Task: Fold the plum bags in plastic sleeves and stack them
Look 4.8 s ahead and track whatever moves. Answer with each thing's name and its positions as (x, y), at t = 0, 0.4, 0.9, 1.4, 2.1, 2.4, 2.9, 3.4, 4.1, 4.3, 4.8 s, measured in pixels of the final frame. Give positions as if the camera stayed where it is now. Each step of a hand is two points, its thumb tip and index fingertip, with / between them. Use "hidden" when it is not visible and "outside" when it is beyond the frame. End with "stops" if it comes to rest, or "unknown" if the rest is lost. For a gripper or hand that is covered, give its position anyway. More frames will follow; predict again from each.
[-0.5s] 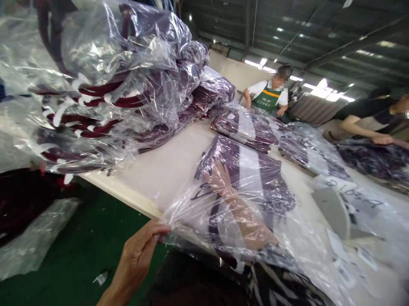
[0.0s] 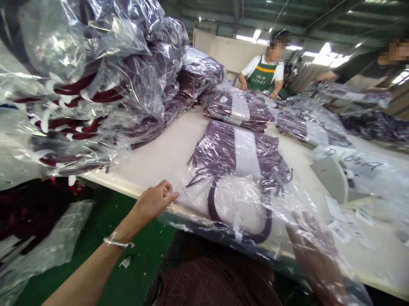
plum bags in clear plastic sleeve: (240, 170) (245, 170) (247, 167) (244, 163) (242, 162) (242, 162) (244, 163) (239, 168) stops
strip of clear tape: hidden hidden hidden hidden hidden hidden hidden hidden hidden (350, 181) (359, 192)
left hand: (174, 192)/(169, 194) (167, 208)/(160, 188) (208, 153)/(209, 145) (203, 155)/(198, 161) (206, 155)/(200, 160) (210, 151)/(207, 154) (221, 154)/(218, 153) (230, 160)/(226, 160) stops

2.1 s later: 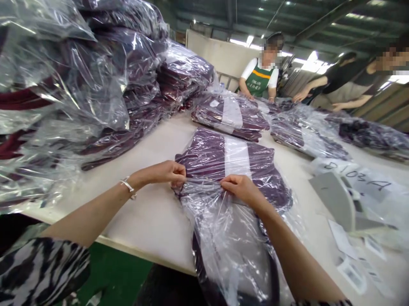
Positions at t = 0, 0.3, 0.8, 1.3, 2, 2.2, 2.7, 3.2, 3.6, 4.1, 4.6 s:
strip of clear tape: hidden hidden hidden hidden hidden (360, 207) (375, 225) (296, 201) (226, 186) (231, 191) hidden
left hand: (187, 179)/(180, 184) (194, 172)/(189, 174) (207, 175)/(204, 173) (219, 181)/(214, 180) (222, 179)/(216, 180) (222, 179)/(216, 180) (221, 179)/(215, 179) (219, 182)/(215, 180) stops
right hand: (222, 184)/(221, 187) (224, 186)/(223, 185) (225, 185)/(227, 185) (353, 192)/(346, 190) (367, 205)/(369, 213) (363, 205)/(363, 209) (376, 221)/(381, 228) (299, 205)/(302, 210) (224, 190)/(235, 191) (229, 192)/(242, 196) (224, 169)/(230, 156)

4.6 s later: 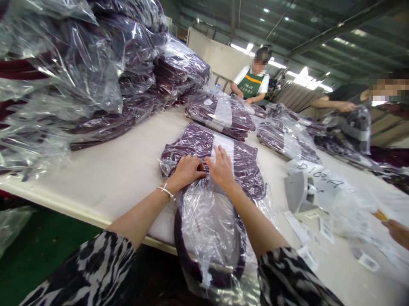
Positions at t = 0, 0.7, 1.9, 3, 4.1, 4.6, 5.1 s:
plum bags in clear plastic sleeve: (214, 180) (214, 182) (202, 197) (204, 217) (205, 226) (206, 191) (198, 173)
left hand: (205, 174)/(201, 172) (177, 157)/(176, 151) (159, 277)/(186, 274) outside outside (198, 232)/(197, 235) (182, 174)/(180, 184)
right hand: (210, 161)/(217, 151) (250, 179)/(253, 183) (228, 286)/(219, 264) outside outside (220, 247)/(209, 234) (196, 175)/(195, 179)

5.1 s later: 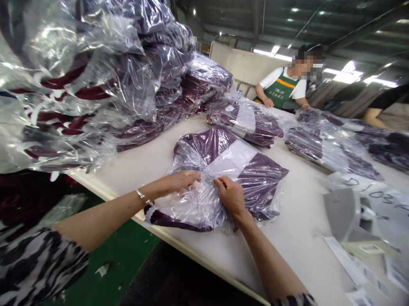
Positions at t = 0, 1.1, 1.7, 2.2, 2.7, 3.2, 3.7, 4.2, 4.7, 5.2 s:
plum bags in clear plastic sleeve: (219, 178) (213, 197) (220, 182) (218, 178) (220, 180) (216, 179) (218, 180) (212, 175) (212, 175) (215, 178)
strip of clear tape: hidden hidden hidden hidden hidden hidden hidden (388, 242) outside (298, 207)
left hand: (203, 177)/(201, 188) (165, 248)/(175, 239) (169, 228)/(166, 230) (192, 182)/(196, 176) (208, 179)/(206, 179) (206, 171)/(206, 173) stops
right hand: (216, 181)/(215, 184) (224, 275)/(216, 275) (224, 198)/(222, 199) (213, 180)/(213, 183) (215, 179)/(213, 182) (235, 200)/(239, 205) (250, 224)/(258, 237) (405, 241)/(404, 249) (405, 243)/(408, 248) (301, 209)/(298, 213)

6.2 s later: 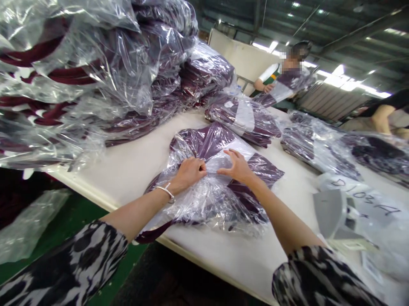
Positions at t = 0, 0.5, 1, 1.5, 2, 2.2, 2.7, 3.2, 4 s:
strip of clear tape: hidden hidden (363, 227) (370, 271) (205, 170) (204, 167) (207, 165) hidden hidden
left hand: (204, 172)/(204, 173) (207, 171)/(204, 171) (207, 171)/(203, 169) (207, 171)/(203, 170) (202, 172)/(203, 172) (201, 171)/(203, 172) (200, 171)/(202, 171) (183, 152)/(181, 147) (168, 148)/(170, 148)
right hand: (217, 172)/(224, 156) (377, 221)/(376, 223) (364, 222)/(371, 227) (361, 263)/(372, 274) (208, 181)/(212, 180) (206, 178)/(209, 176) (206, 174)/(208, 162) (200, 157)/(205, 146) (272, 207)/(263, 193)

